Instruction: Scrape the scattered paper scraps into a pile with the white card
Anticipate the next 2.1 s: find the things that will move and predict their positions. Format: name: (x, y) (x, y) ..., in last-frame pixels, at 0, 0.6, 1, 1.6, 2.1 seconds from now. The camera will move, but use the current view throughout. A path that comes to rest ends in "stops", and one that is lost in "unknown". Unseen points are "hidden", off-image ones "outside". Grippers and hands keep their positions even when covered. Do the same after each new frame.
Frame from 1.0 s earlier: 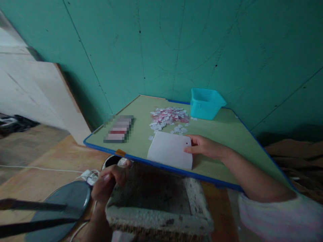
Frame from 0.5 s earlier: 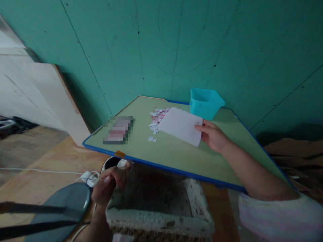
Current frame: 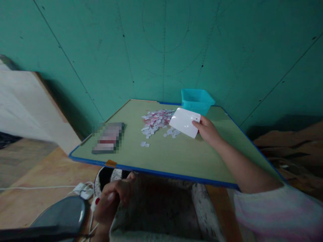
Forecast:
white card: (185, 122) (178, 125) (179, 128) (183, 130) (184, 124)

